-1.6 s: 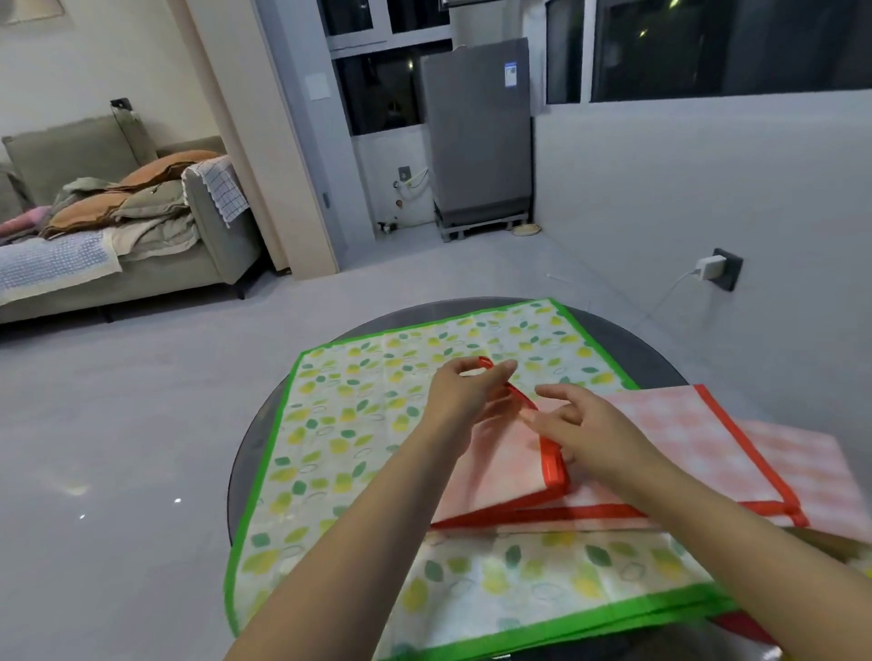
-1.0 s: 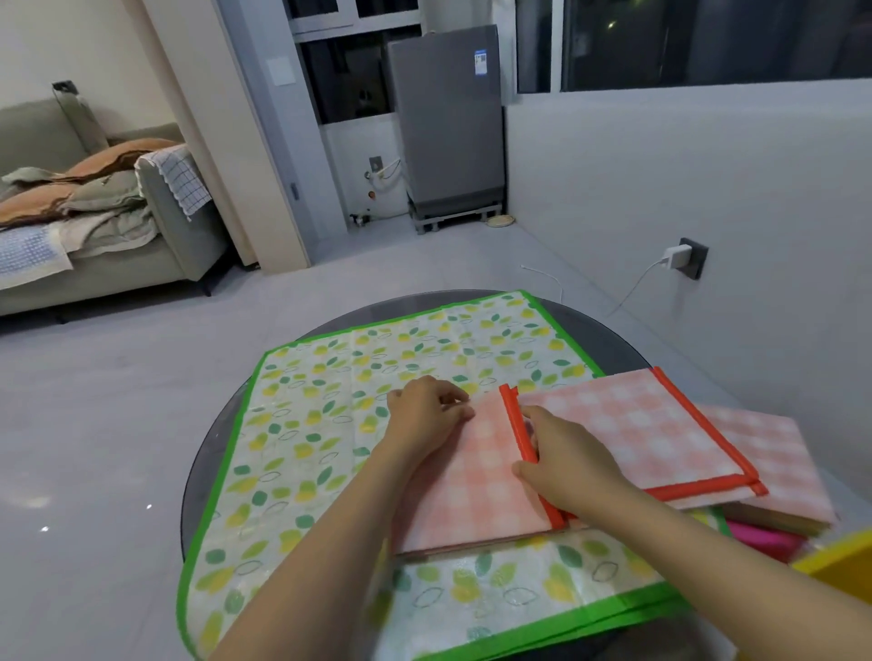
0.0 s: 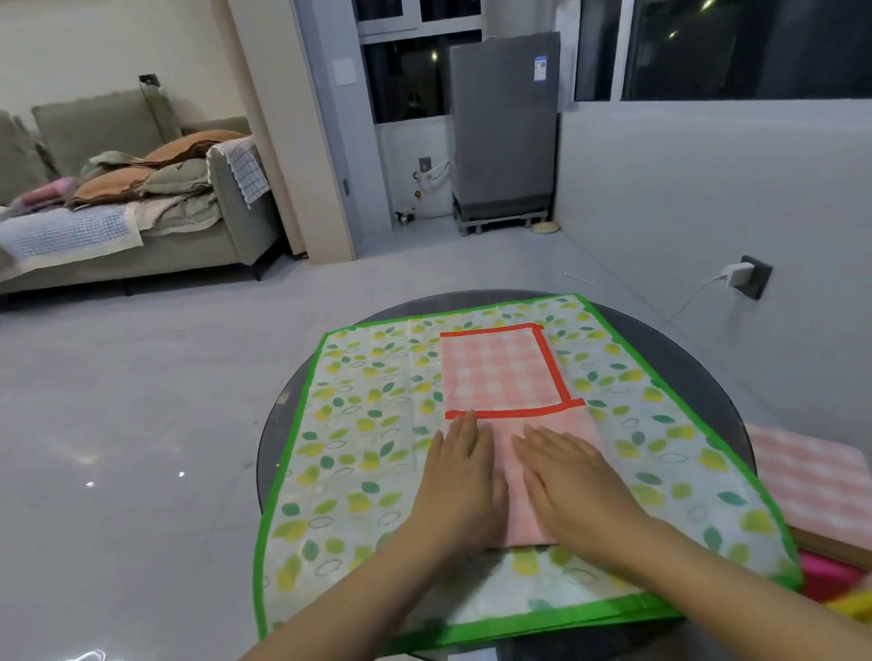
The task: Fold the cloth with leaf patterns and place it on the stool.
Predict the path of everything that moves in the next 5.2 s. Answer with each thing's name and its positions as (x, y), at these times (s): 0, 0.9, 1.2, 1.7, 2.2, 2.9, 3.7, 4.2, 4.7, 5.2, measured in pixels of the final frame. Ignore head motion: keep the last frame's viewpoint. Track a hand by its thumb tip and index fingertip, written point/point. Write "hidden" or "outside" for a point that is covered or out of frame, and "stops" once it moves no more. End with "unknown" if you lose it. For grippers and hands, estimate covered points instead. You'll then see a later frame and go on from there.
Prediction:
pink checkered cloth with red trim: (511, 429) (523, 431) (521, 432) (520, 435) (516, 421) (524, 464) (527, 478) (524, 471) (532, 473) (561, 461)
left hand: (497, 455)/(485, 417) (488, 429)/(482, 424) (460, 394)/(456, 384) (454, 387)/(450, 400) (448, 375)/(448, 385) (437, 385)/(458, 404) (512, 422)/(507, 385) (489, 420)/(450, 388) (478, 420)/(452, 408) (477, 370)/(472, 374)
right hand: (526, 455)/(505, 417) (566, 418)/(552, 387) (561, 394)/(559, 382) (559, 384)/(561, 395) (563, 374)/(567, 375) (571, 377)/(566, 383) (527, 419)/(519, 383) (538, 417)/(564, 380) (551, 403)/(566, 385) (600, 359)/(613, 368)

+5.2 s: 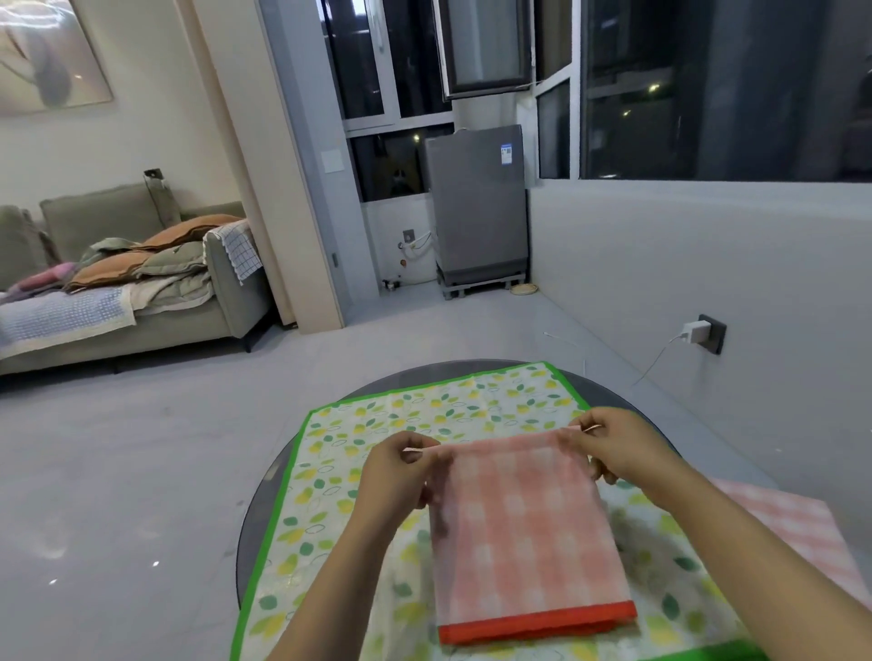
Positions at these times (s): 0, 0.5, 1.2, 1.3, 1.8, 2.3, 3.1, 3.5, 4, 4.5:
pink checkered cloth with red trim: (525, 534) (651, 423) (831, 445) (823, 442) (773, 522) (769, 531) (773, 533) (786, 535) stops
left hand: (445, 448)/(440, 452) (584, 376)/(587, 379) (760, 431)/(758, 419) (759, 438)/(753, 425) (716, 539)/(713, 517) (719, 550)/(707, 531) (728, 555)/(706, 537) (776, 512)/(753, 490) (662, 447)/(665, 422) (512, 596)/(518, 579)
right hand: (554, 432)/(567, 440) (744, 377)/(750, 386) outside outside (841, 571)/(852, 555) (838, 583)/(843, 569) (852, 595)/(853, 582) (843, 529)/(842, 511) (703, 435)/(695, 407) (541, 595)/(523, 558)

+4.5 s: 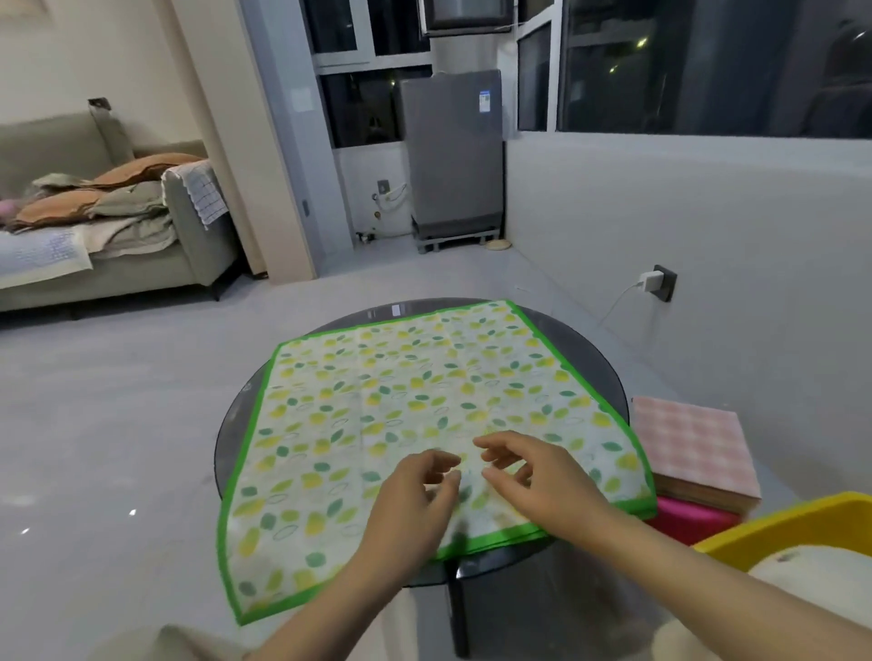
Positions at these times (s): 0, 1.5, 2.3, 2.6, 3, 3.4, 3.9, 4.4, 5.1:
leaf-patterned cloth with green trim: (422, 416) (413, 395) (432, 426) (430, 424) (424, 419) (426, 417) (419, 419) (424, 411) (422, 410)
left hand: (458, 469)/(464, 458) (365, 428)/(362, 439) (366, 378)/(365, 380) (380, 392)/(379, 378) (414, 431)/(408, 398) (415, 436)/(409, 399) (416, 433)/(410, 399) (412, 435)/(409, 400) (305, 452)/(309, 418)
right hand: (481, 467)/(469, 441) (459, 403)/(458, 410) (455, 370)/(451, 362) (445, 372)/(437, 359) (426, 426)/(419, 400) (472, 420)/(467, 388) (520, 404)/(522, 375) (419, 426)/(414, 396) (420, 427)/(413, 398)

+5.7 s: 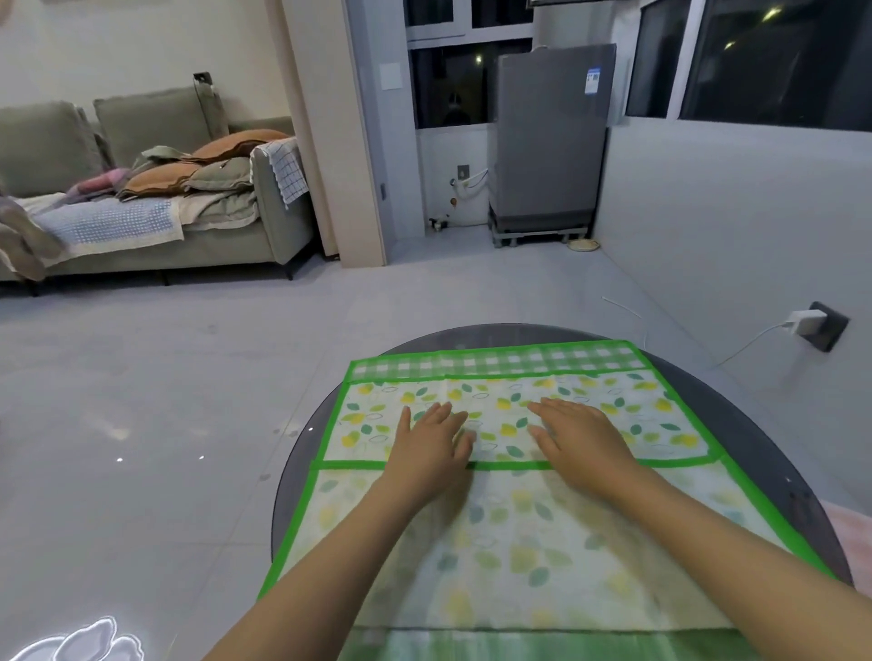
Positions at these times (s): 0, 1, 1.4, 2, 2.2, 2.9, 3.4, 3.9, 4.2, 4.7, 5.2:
leaf-patterned cloth with green trim: (518, 484) (512, 470) (548, 537) (525, 547) (526, 549) (522, 543) (518, 545) (517, 544) (514, 542) (530, 539) (529, 539)
left hand: (470, 426)/(465, 404) (466, 350)/(457, 348) (466, 472)/(458, 466) (476, 634)/(472, 620) (487, 660)/(471, 628) (527, 489)/(515, 447) (522, 493)/(513, 445) (524, 495)/(514, 446) (517, 493)/(513, 447) (393, 491)/(390, 446) (387, 486)/(375, 451)
right hand: (532, 422)/(525, 394) (561, 341)/(563, 345) (614, 456)/(623, 462) (618, 624)/(623, 622) (616, 627)/(620, 622) (528, 485)/(522, 439) (629, 475)/(626, 433) (624, 472)/(624, 427) (542, 489)/(532, 446) (533, 500)/(528, 452) (522, 497)/(510, 455)

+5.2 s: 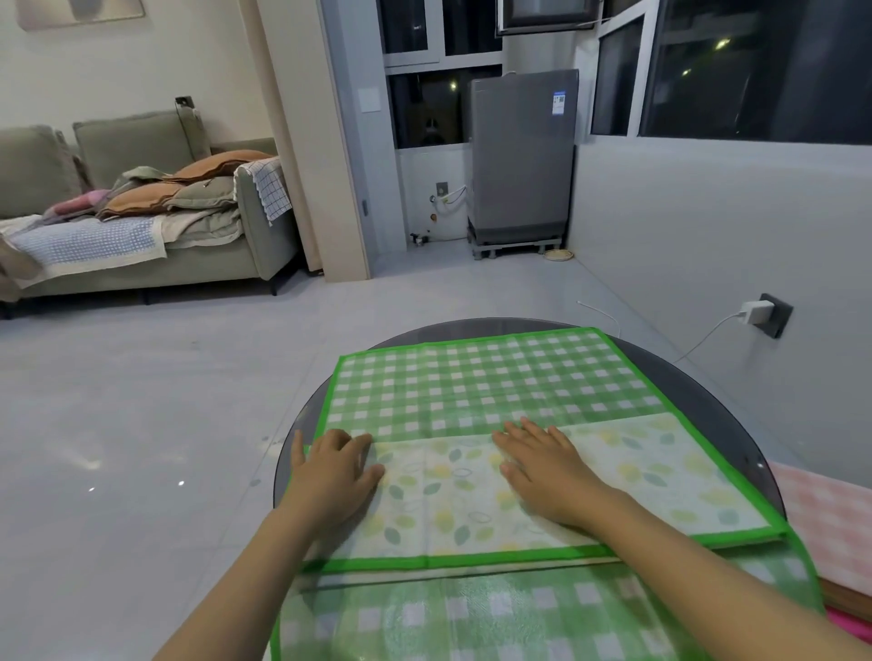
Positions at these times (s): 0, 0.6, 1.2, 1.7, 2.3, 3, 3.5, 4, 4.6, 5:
leaf-patterned cloth with green trim: (511, 495) (519, 496) (531, 487) (573, 492) (583, 494) (543, 497) (529, 490) (533, 491) (540, 490) (533, 487)
left hand: (380, 456)/(368, 428) (351, 455)/(320, 441) (341, 377)/(339, 402) (494, 364)/(486, 383) (540, 410)/(525, 423) (490, 464)/(468, 474) (479, 474)/(464, 434) (507, 496)/(488, 444) (490, 443)/(485, 450) (469, 431)/(456, 441)
right hand: (503, 456)/(491, 423) (434, 533)/(434, 447) (444, 535)/(439, 453) (547, 404)/(524, 415) (558, 490)/(578, 463) (556, 468)/(564, 447) (529, 453)/(514, 431) (564, 496)/(556, 443) (568, 454)/(567, 430) (563, 435)/(586, 430)

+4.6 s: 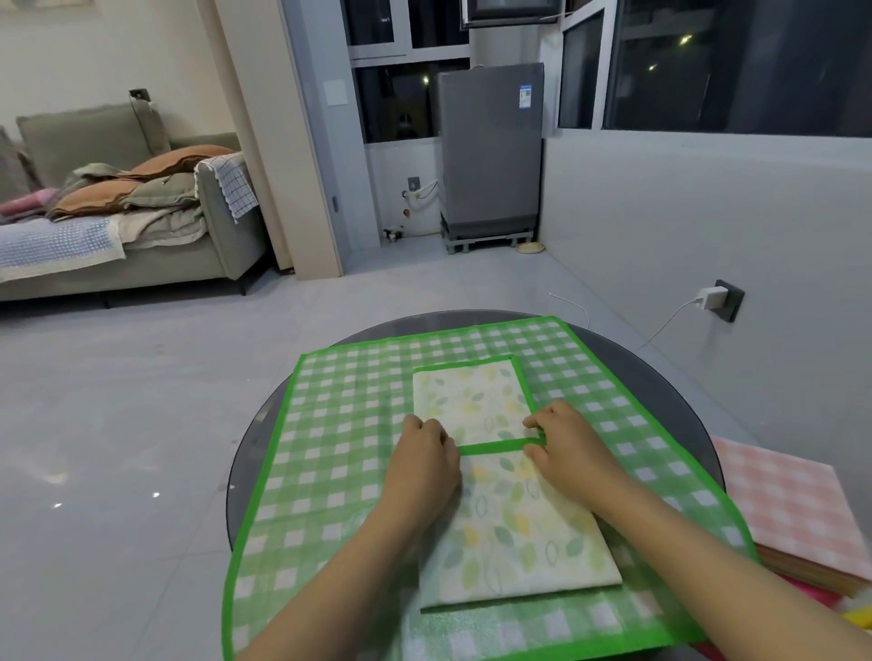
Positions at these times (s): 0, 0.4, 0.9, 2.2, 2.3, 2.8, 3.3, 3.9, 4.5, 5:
leaf-patterned cloth with green trim: (497, 477) (493, 474) (492, 463) (505, 508) (505, 509) (498, 513) (502, 509) (577, 415) outside (844, 426)
left hand: (447, 433)/(444, 441) (429, 422)/(416, 433) (424, 411)/(419, 424) (462, 449)/(460, 425) (478, 453)/(477, 413) (454, 459)/(445, 421) (455, 466)/(427, 434) (514, 360)/(501, 356) (816, 326)/(797, 353) (767, 426)/(761, 412)
right hand: (524, 440)/(524, 417) (521, 422)/(544, 416) (531, 405)/(541, 409) (529, 433)/(511, 407) (512, 437)/(495, 404) (512, 453)/(522, 414) (527, 441)/(540, 422) (648, 358)/(659, 362) outside outside

